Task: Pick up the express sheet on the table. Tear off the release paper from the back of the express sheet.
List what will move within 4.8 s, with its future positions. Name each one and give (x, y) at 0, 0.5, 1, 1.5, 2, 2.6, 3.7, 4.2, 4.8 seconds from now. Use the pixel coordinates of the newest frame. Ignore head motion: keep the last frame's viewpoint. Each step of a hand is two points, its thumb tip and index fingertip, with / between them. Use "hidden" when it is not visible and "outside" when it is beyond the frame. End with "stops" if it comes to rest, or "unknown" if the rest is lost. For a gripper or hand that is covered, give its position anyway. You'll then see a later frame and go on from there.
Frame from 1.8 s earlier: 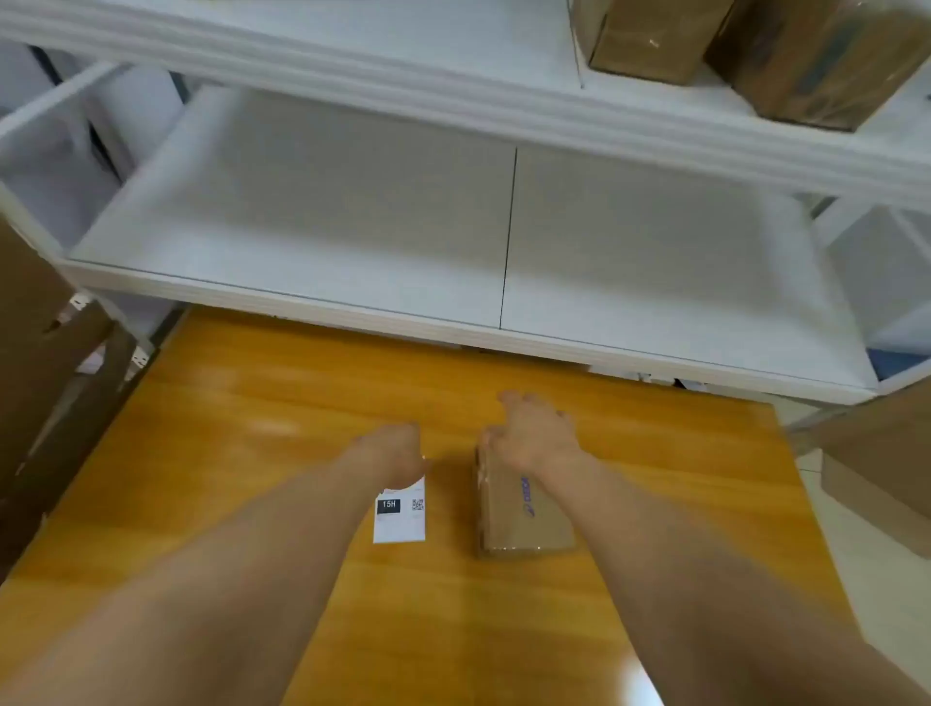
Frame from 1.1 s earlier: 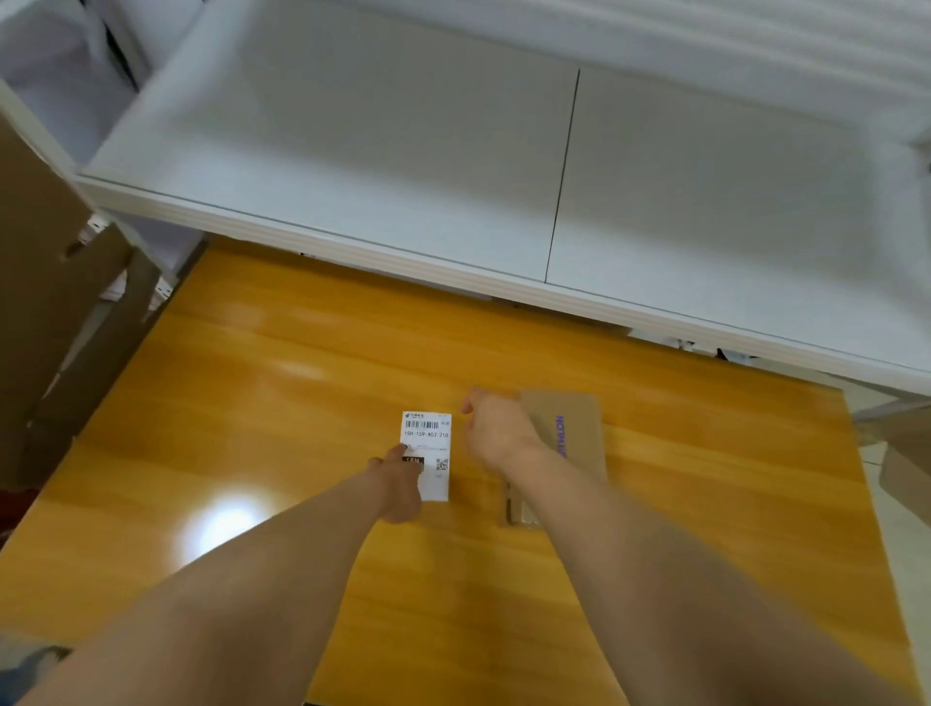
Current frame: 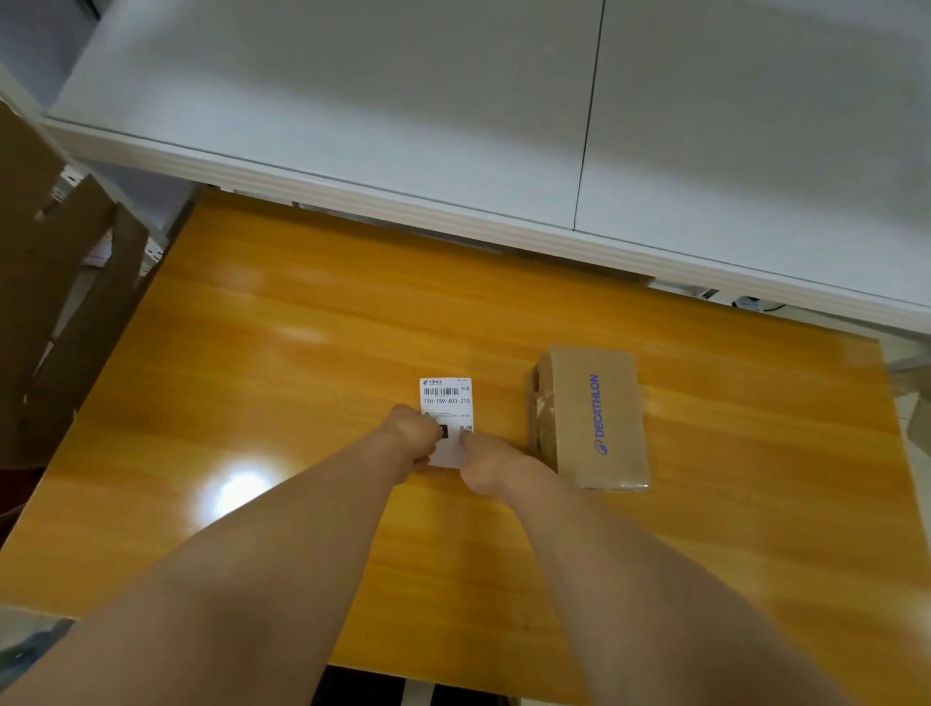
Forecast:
white printed express sheet: (447, 422) (453, 401) (589, 260) (708, 226) (678, 233) (606, 321) (686, 329) (725, 303) (745, 276)
left hand: (432, 435)/(434, 431) (435, 416)/(440, 418) (537, 274)/(548, 287) (619, 307)/(622, 249) (600, 299)/(601, 236) (617, 279)/(598, 205) (736, 257)/(724, 250) (732, 271)/(719, 270) (682, 251)/(688, 279)
right hand: (472, 460)/(465, 447) (472, 417)/(481, 415) (595, 298)/(596, 296) (720, 267)/(713, 249) (689, 263)/(680, 247) (689, 240)/(672, 225) (769, 210)/(723, 243) (789, 210)/(756, 238) (782, 223)/(749, 255)

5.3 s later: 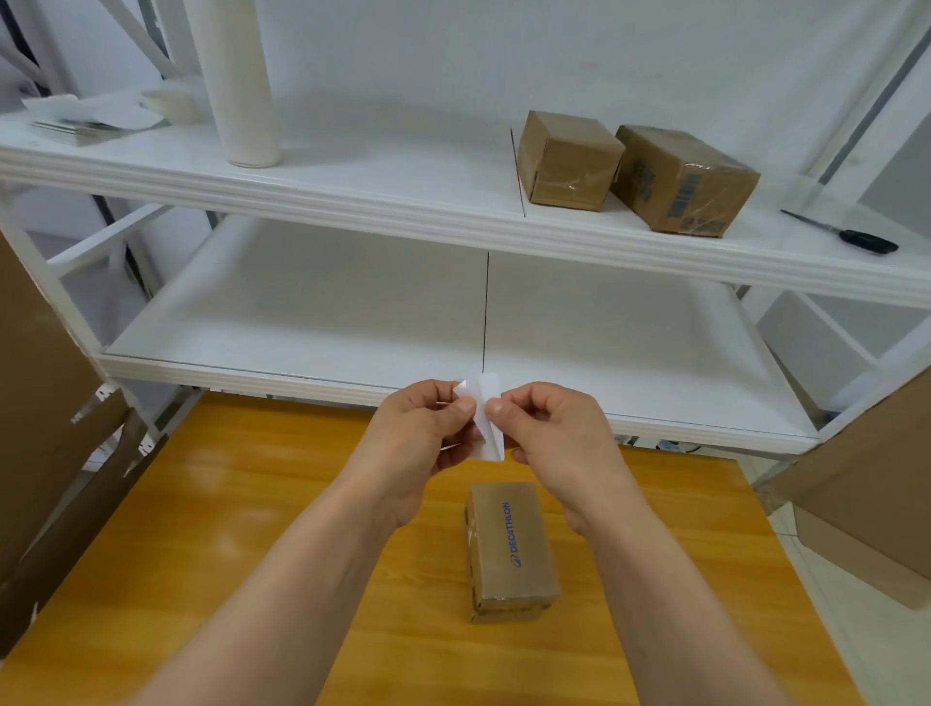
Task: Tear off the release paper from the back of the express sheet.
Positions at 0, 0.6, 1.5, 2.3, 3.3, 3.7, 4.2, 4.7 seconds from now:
white printed express sheet: (490, 418) (496, 403) (474, 397) (490, 399) (485, 410) (485, 414) (488, 416) (477, 411)
white release paper: (468, 405) (463, 385) (450, 390) (446, 414) (432, 409) (428, 426) (427, 436) (418, 424)
left hand: (468, 404)/(484, 403) (480, 406)/(482, 409) (462, 396)/(465, 400) (467, 400)/(461, 389) (465, 412)/(450, 403) (462, 420)/(445, 401) (450, 434)/(433, 408) (447, 417)/(442, 399)
right hand: (493, 397)/(487, 409) (502, 386)/(495, 400) (475, 392)/(474, 406) (528, 382)/(507, 392) (526, 385)/(506, 398) (531, 392)/(511, 406) (532, 391)/(512, 405) (527, 384)/(507, 397)

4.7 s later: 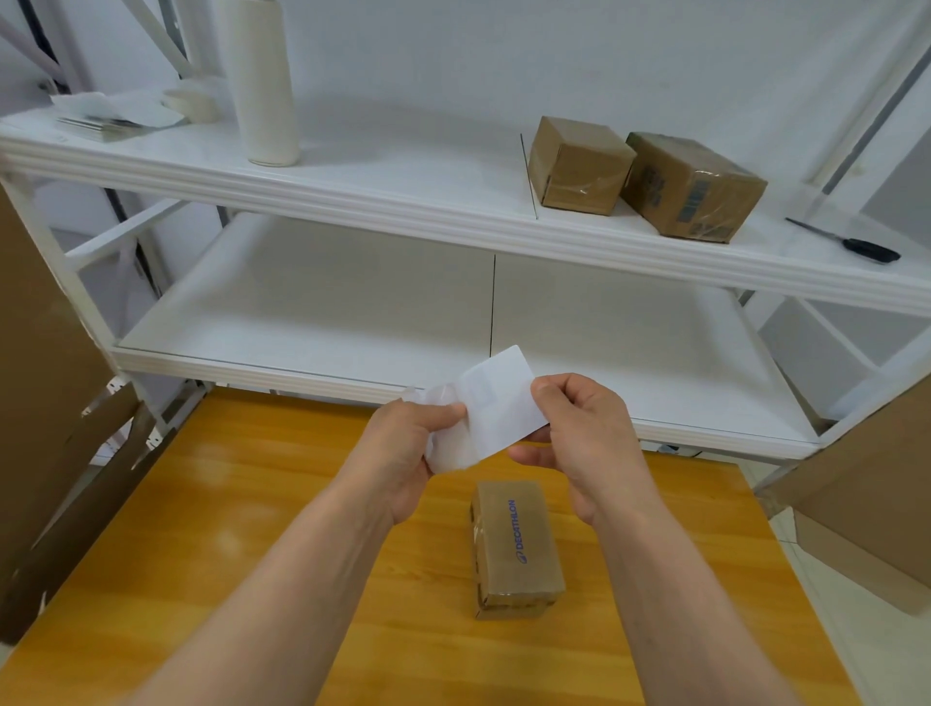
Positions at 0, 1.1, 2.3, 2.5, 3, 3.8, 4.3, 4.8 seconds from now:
white printed express sheet: (492, 406) (494, 396) (490, 411) (490, 411) (490, 409) (503, 404) (488, 425) (454, 450)
white release paper: (433, 418) (436, 431) (463, 459) (458, 472) (452, 446) (439, 463) (413, 502) (393, 556)
left hand: (462, 411)/(456, 394) (450, 410)/(440, 401) (459, 433)/(457, 436) (448, 434)/(449, 437) (440, 435)/(442, 435) (426, 454)/(427, 456) (412, 472)/(406, 476) (378, 542)/(376, 538)
right hand: (541, 381)/(521, 393) (546, 372)/(528, 379) (530, 380)/(514, 394) (532, 381)/(516, 395) (535, 377)/(520, 389) (559, 380)/(545, 387) (539, 392)/(525, 399) (498, 414)/(488, 422)

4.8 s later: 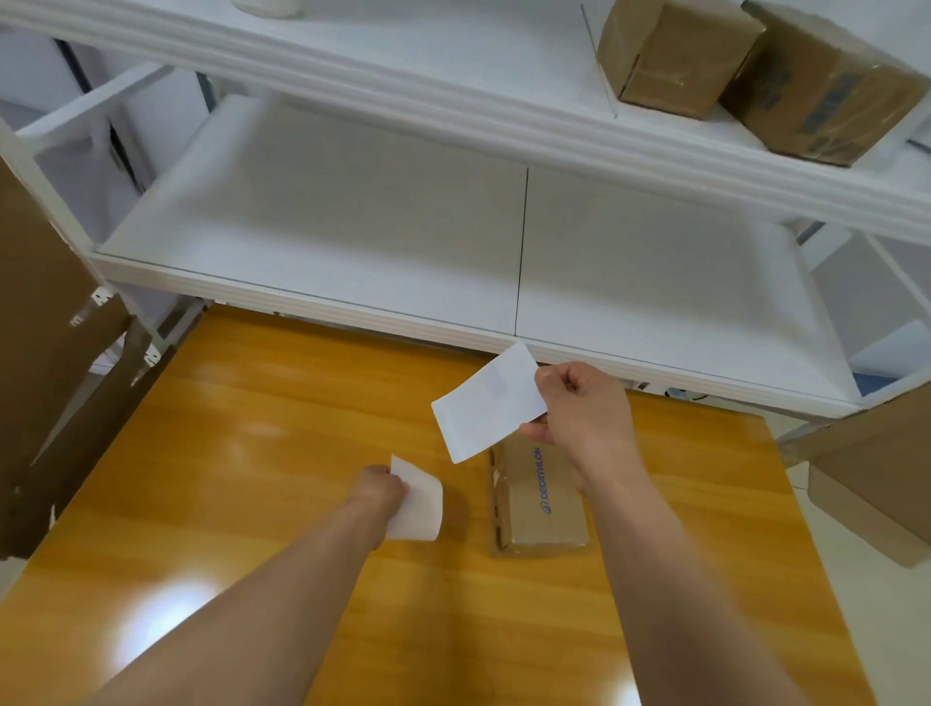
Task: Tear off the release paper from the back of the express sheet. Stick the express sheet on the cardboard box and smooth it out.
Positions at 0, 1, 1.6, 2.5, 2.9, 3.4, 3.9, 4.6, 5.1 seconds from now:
white printed express sheet: (492, 403) (493, 409) (515, 401) (589, 430) (622, 442) (655, 449) (627, 444) (572, 485) (545, 475)
white release paper: (413, 501) (395, 527) stops
left hand: (396, 485)/(393, 478) (427, 396)/(433, 419) (491, 396)/(495, 411) (561, 407)/(561, 412) (597, 425)/(598, 429) (630, 434)/(616, 431) (598, 439)/(590, 441) (550, 484)/(542, 484) (521, 473)/(520, 477)
right hand: (547, 366)/(533, 373) (543, 377)/(532, 388) (546, 384)/(534, 386) (629, 407)/(623, 427) (650, 436)/(648, 444) (684, 439)/(687, 444) (657, 439)/(661, 443) (594, 493)/(599, 492) (567, 482)/(571, 476)

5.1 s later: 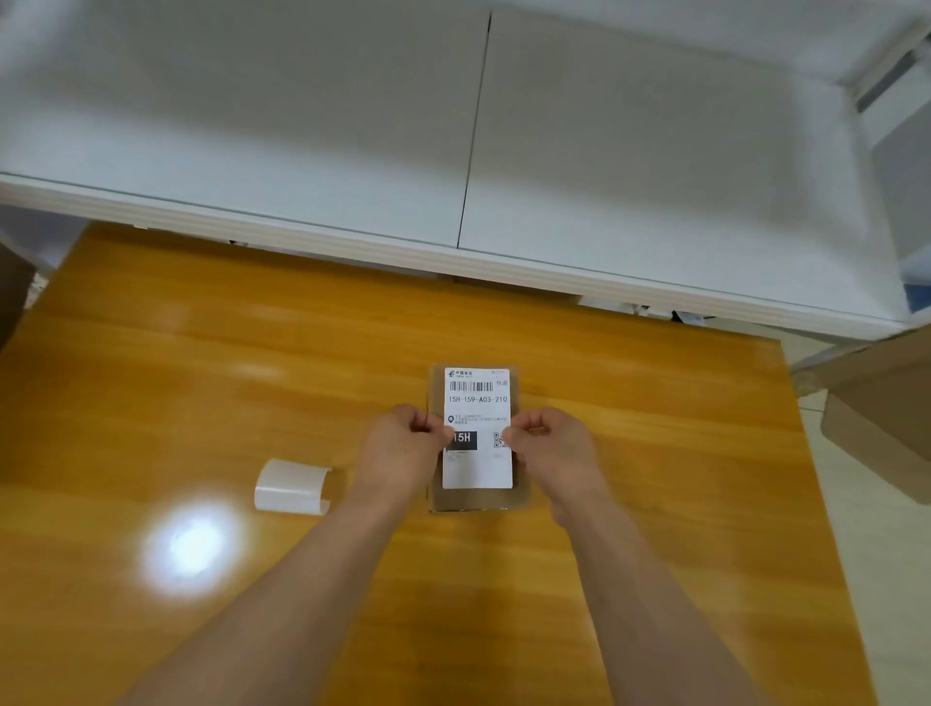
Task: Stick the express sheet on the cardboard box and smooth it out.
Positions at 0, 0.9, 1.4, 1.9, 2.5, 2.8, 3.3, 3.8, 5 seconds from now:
left hand: (446, 425)/(443, 432) (448, 429)/(444, 435) (450, 424)/(446, 428) (449, 425)/(445, 428) (452, 428)/(442, 433) (482, 419)/(443, 431) (469, 422)/(434, 431) (467, 423)/(432, 433) (475, 433)/(464, 388)
right hand: (507, 435)/(509, 429) (512, 432)/(524, 423) (513, 431)/(524, 424) (512, 431)/(522, 427) (511, 429)/(520, 426) (511, 430)/(520, 427) (513, 431)/(520, 427) (505, 431)/(528, 415) (483, 440)/(485, 424)

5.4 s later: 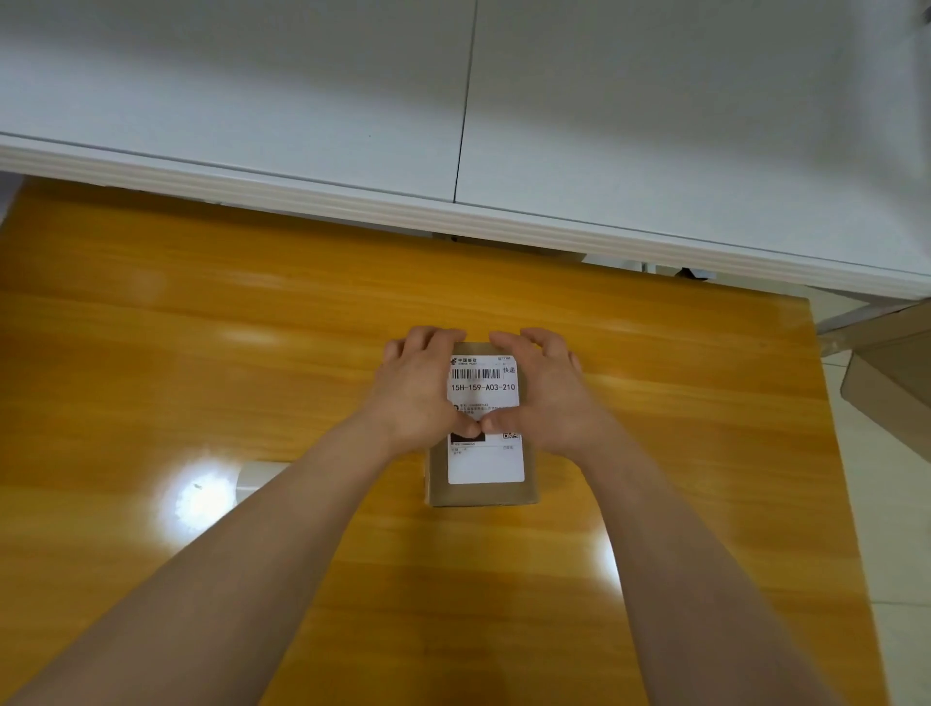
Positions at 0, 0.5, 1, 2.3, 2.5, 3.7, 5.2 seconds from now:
white printed express sheet: (484, 418) (483, 423) (481, 427) (480, 434) (483, 432) (489, 447) (463, 405)
Decathlon cardboard box: (482, 425) (479, 428) (477, 433) (478, 441) (479, 438) (488, 455) (461, 413)
left hand: (480, 429)/(458, 325) (472, 382)/(472, 343) (490, 413)/(472, 349) (470, 353)/(473, 357) (456, 346)/(470, 352) (504, 398)/(465, 375) (450, 357)/(451, 340)
right hand: (485, 425)/(495, 330) (488, 383)/(493, 347) (477, 422)/(494, 352) (503, 371)/(488, 356) (510, 364)/(489, 357) (492, 389)/(482, 360) (464, 375)/(465, 349)

